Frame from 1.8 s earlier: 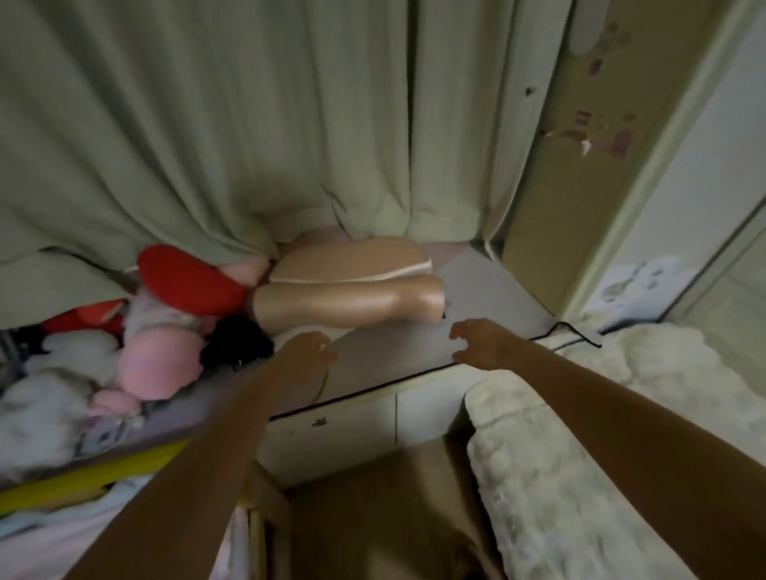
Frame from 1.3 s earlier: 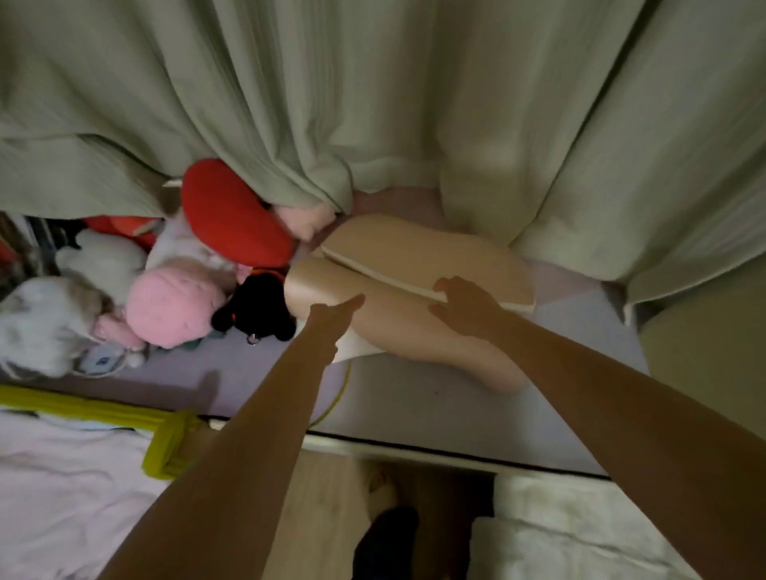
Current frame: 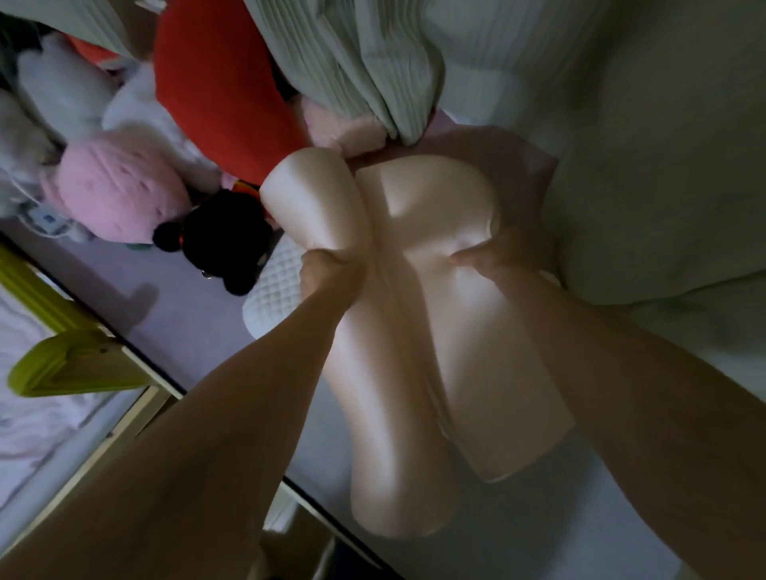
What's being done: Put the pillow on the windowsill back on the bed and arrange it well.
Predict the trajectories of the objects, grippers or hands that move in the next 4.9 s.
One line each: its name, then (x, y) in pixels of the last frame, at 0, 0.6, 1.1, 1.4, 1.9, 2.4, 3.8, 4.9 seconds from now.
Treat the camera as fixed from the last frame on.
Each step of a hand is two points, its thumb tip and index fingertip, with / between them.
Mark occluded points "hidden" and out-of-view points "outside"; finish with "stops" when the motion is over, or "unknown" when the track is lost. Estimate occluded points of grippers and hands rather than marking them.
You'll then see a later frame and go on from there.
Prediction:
champagne satin pillow with neck roll: (405, 335) outside outside hidden hidden hidden outside outside
left hand: (361, 264)/(338, 264) outside unknown
right hand: (445, 260)/(488, 243) outside unknown

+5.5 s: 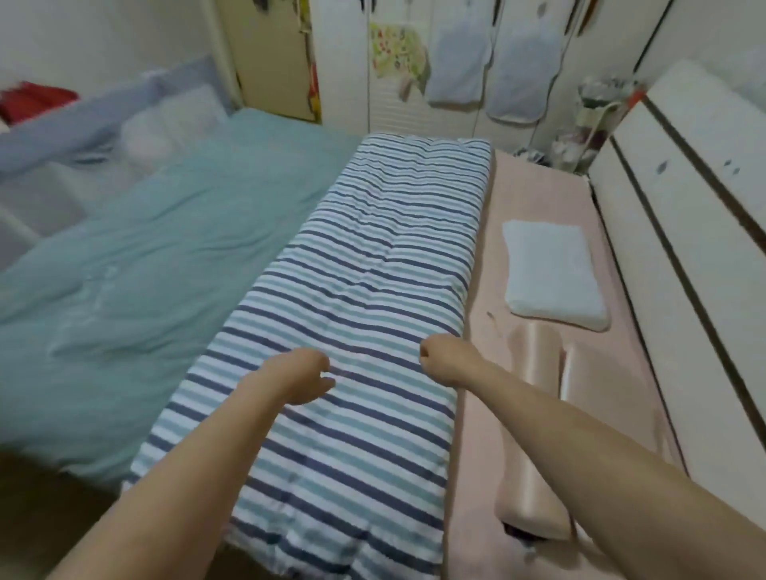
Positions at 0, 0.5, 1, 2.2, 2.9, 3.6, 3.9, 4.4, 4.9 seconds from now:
left hand: (336, 376)/(331, 367) outside outside unknown
right hand: (427, 356)/(431, 369) outside outside unknown

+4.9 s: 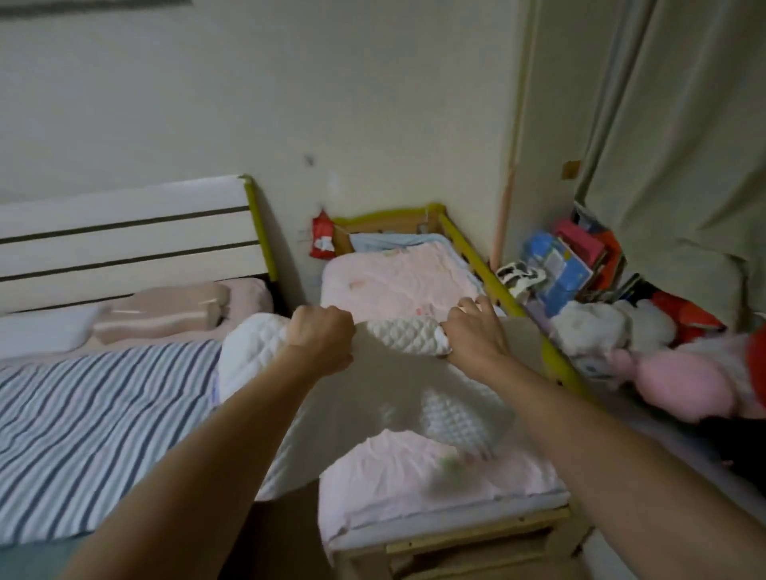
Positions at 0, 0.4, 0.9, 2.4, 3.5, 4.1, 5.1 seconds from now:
white quilted pillow: (383, 389) (262, 355) (275, 274) (395, 257) (393, 275) (393, 263) (386, 265)
left hand: (354, 349)/(344, 334) (218, 329)/(212, 318) (252, 251)/(251, 244) (384, 243)/(384, 245) (418, 247)/(420, 246) (373, 257)/(370, 261) (347, 261)/(355, 261)
right hand: (442, 336)/(446, 335) (298, 316)/(308, 318) (302, 255)/(311, 254) (411, 245)/(414, 239) (432, 250)/(442, 252) (376, 259)/(388, 260) (344, 280)/(353, 277)

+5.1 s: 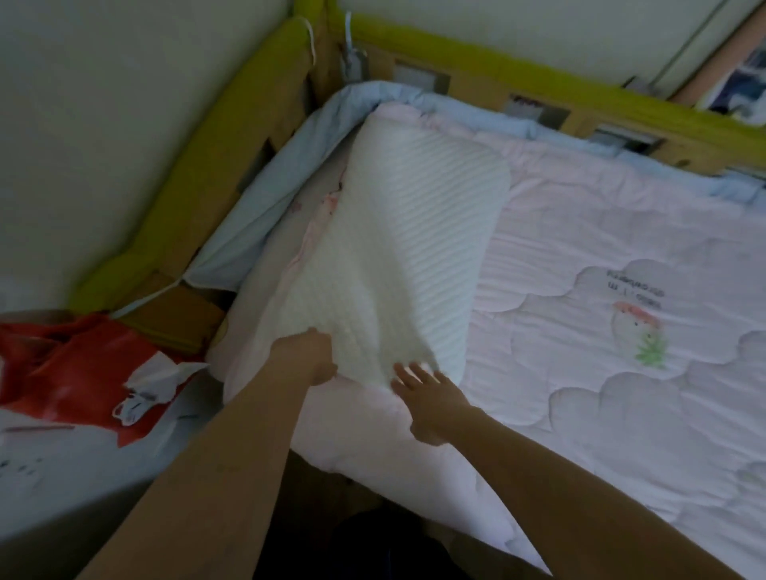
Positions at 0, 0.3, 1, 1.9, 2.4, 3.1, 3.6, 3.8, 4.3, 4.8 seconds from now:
left hand: (336, 361)/(327, 328) (364, 312)/(346, 298) outside outside outside outside outside outside outside unknown
right hand: (420, 412)/(398, 373) (499, 351)/(488, 340) outside outside outside outside outside outside outside unknown

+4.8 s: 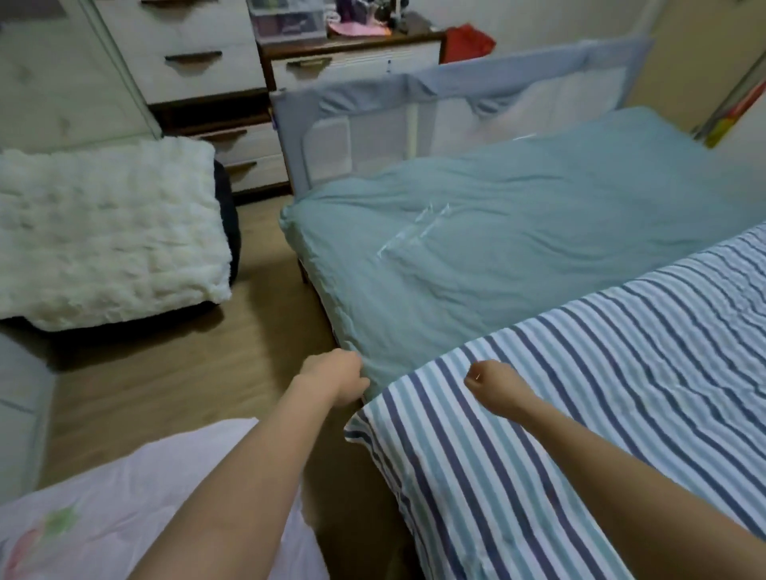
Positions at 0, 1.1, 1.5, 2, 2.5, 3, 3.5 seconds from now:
left hand: (369, 374)/(359, 373) (306, 179)/(305, 177) (326, 161)/(329, 158) (386, 159)/(396, 155) (390, 161)/(401, 158) (410, 168)/(416, 166) (412, 170)/(417, 166)
right hand: (471, 376)/(470, 386) (386, 190)/(389, 199) (382, 164)/(385, 172) (424, 156)/(429, 162) (423, 156)/(424, 161) (454, 176)/(470, 180) (417, 156)/(418, 163)

